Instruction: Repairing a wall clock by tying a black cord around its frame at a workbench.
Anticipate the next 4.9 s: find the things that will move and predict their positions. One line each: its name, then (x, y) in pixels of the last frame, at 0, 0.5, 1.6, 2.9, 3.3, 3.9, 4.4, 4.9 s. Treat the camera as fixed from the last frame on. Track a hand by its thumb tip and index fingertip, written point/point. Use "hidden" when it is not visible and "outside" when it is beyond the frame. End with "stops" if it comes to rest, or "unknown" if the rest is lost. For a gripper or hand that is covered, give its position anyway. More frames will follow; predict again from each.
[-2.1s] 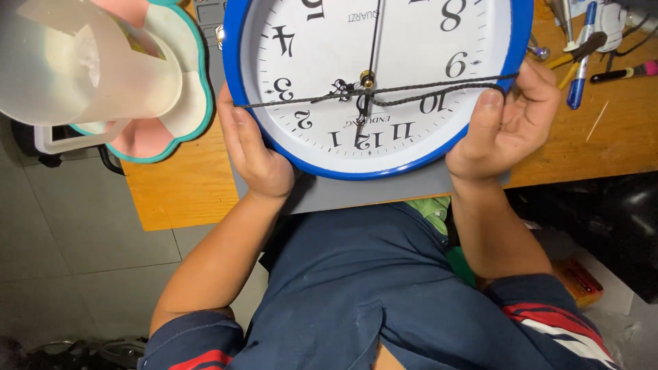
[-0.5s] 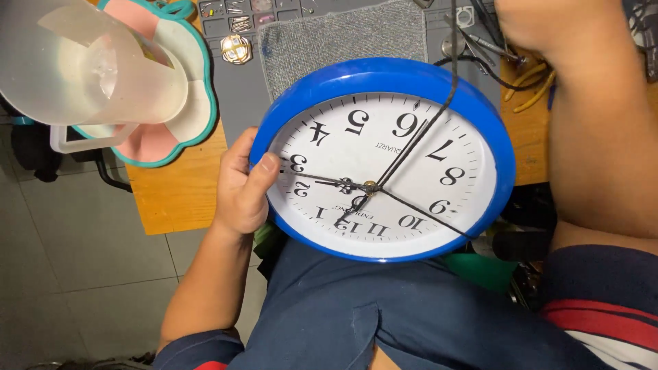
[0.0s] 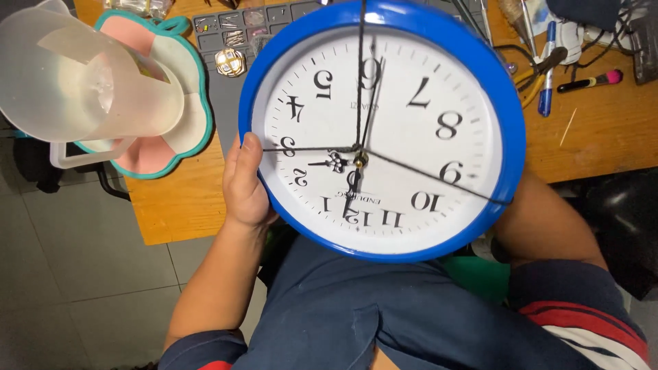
blue-rimmed wall clock: (378, 136) (371, 75) (363, 92) (355, 86) (353, 86) (356, 87) stops
left hand: (249, 132)/(280, 109) (230, 107)/(270, 76) (299, 39)/(294, 23) (407, 200)/(418, 128) (416, 156)/(434, 130) (413, 158)/(435, 134) (397, 155)/(417, 126) (402, 162)/(419, 129)

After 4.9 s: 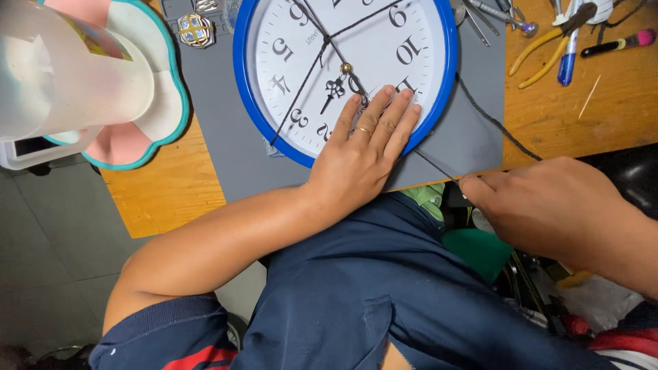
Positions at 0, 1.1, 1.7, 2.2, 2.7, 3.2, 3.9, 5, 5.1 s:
black cord: (328, 39) (326, 36) (326, 36) (324, 38) (322, 40) (320, 34) (316, 25) stops
left hand: (399, 143)/(418, 105) (400, 139)/(434, 119) (409, 172)/(432, 121) (399, 113)/(396, 120) (362, 69)/(368, 96) (331, 40)/(353, 46) outside (273, 3)/outside outside
right hand: (506, 199)/(489, 193) (481, 217)/(480, 215) (505, 177)/(499, 186) unknown

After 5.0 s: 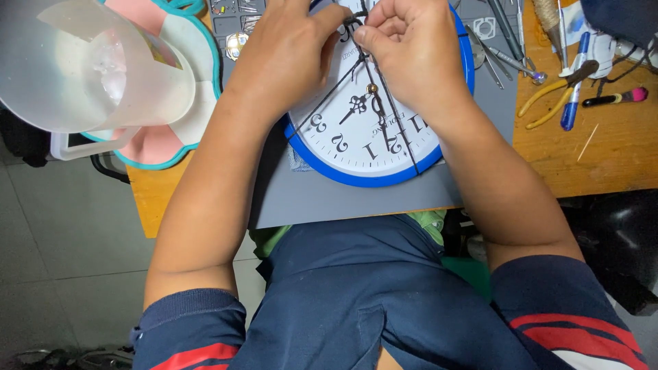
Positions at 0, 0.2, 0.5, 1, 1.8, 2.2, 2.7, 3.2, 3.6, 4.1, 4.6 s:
black cord: (364, 56) (364, 56) (364, 57) (362, 57) (363, 58) (361, 58) (355, 59) (353, 60) (352, 76) (344, 67) (337, 60)
left hand: (329, 33)/(338, 18) (333, 24)/(337, 13) (337, 29)/(339, 15) (330, 23)/(333, 22) (353, 37)/(344, 47) (341, 34)/(340, 48) (341, 48)/(334, 55) (312, 49)/(322, 32) (311, 52)/(320, 36) (354, 69)/(338, 27) (334, 44)/(335, 43)
right hand: (356, 31)/(368, 34) (356, 31)/(365, 35) (355, 31)/(367, 42) (352, 41)/(364, 48) (356, 32)/(379, 48) (359, 33)/(373, 51) (365, 54)/(360, 44) (354, 49)/(355, 50) (314, 23)/(314, 44) unknown

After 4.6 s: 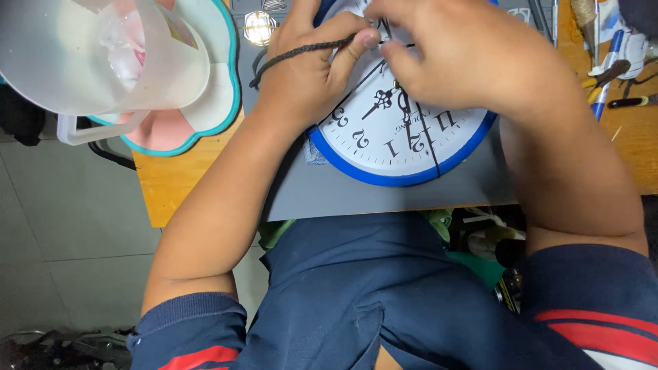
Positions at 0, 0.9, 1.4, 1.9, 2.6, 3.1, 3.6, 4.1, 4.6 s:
blue-rimmed wall clock: (401, 78) (400, 73) (400, 75) (397, 75) (398, 84) (403, 88) (413, 78) (442, 77) (467, 93)
black cord: (370, 49) (381, 53) (372, 66) (377, 65) (385, 64) (392, 68) (397, 64) (424, 68) (439, 80)
left hand: (369, 32)/(368, 31) (314, 6)/(316, 20) (321, 5)/(314, 24) (318, 11)/(314, 20) (319, 12)/(317, 0) (329, 16)/outside (320, 12)/outside (323, 18)/outside (341, 34)/(348, 12)
right hand: (389, 49)/(373, 27) (363, 19)/(360, 20) (349, 9)/(352, 18) unknown

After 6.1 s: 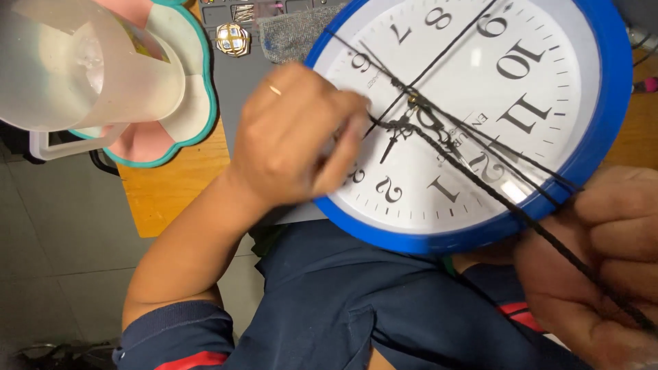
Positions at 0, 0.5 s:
blue-rimmed wall clock: (452, 107) (440, 100)
left hand: (349, 109)/(355, 104) (408, 196)/(417, 129)
right hand: outside/(589, 297) (562, 337)/(562, 283)

